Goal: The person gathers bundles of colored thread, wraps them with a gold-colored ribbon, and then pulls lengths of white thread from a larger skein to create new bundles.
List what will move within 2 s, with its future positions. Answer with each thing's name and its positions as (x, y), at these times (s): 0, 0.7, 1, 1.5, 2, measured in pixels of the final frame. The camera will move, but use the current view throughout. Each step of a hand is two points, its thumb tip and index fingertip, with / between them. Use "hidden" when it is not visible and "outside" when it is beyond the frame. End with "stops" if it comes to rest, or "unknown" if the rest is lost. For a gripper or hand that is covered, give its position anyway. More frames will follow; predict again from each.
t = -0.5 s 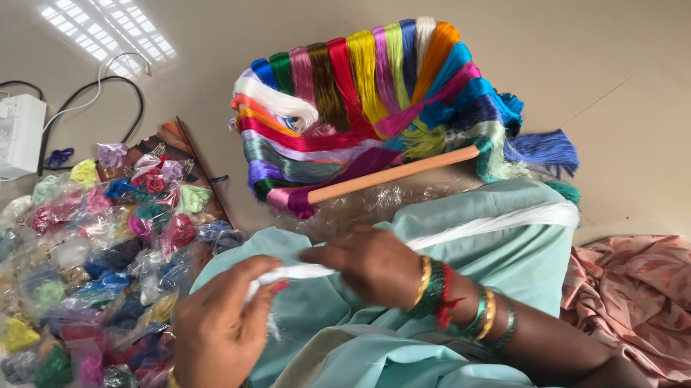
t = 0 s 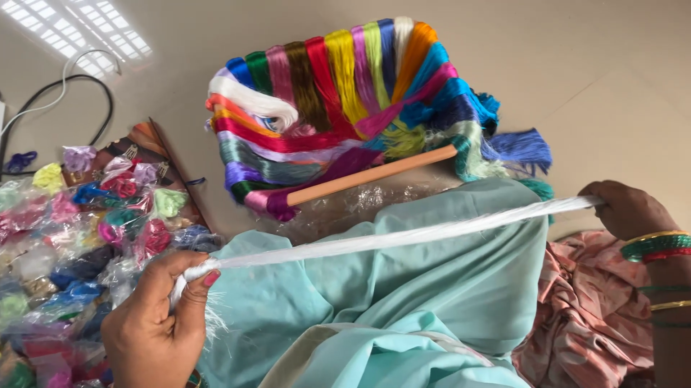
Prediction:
white thread skein: (394, 238) (412, 232) (359, 226) (400, 242) (368, 247)
left hand: (209, 269)/(196, 256) (262, 285)/(262, 264) (205, 277)/(196, 263) (306, 266)/(306, 248) (209, 291)/(208, 289)
right hand: (594, 208)/(579, 191) (310, 280)/(272, 247) (505, 198)/(499, 181) (428, 231)/(412, 183) (532, 217)/(517, 207)

